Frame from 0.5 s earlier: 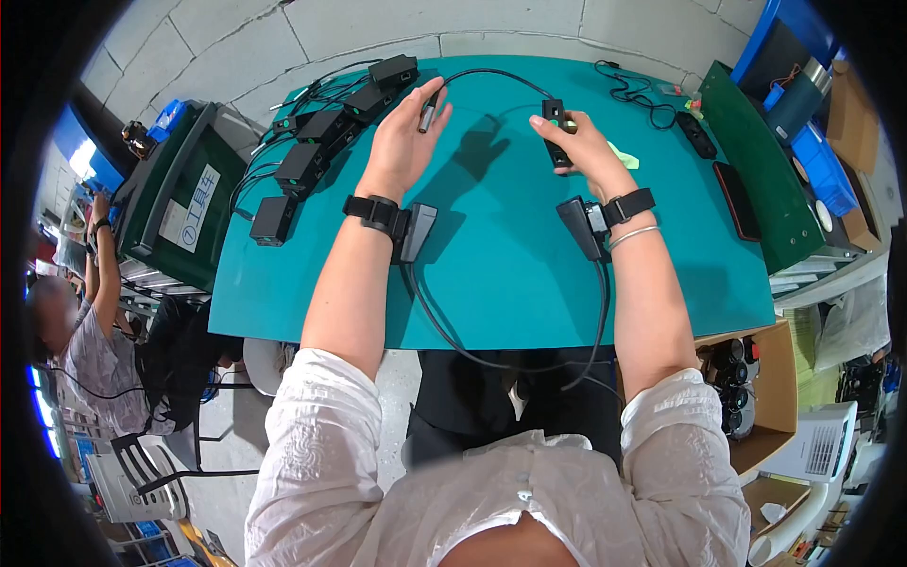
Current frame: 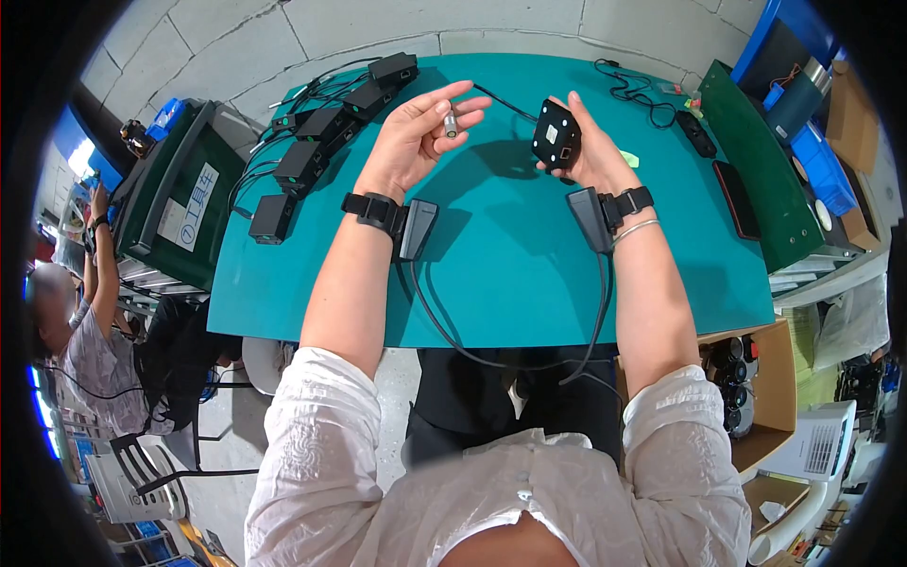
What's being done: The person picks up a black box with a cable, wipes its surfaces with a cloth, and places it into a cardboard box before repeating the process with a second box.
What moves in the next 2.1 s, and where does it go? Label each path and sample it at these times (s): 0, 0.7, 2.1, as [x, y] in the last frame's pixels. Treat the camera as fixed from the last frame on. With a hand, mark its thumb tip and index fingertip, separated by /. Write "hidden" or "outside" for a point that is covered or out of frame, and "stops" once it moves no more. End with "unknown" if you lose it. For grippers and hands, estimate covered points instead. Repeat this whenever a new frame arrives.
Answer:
black box with cable: [556, 136] [537, 148] [539, 118]
left hand: [445, 99]/[466, 86] [415, 92]/[435, 92] [436, 104]/[446, 95]
right hand: [573, 95]/[546, 119] [545, 108]/[532, 140] [529, 146]/[536, 87]

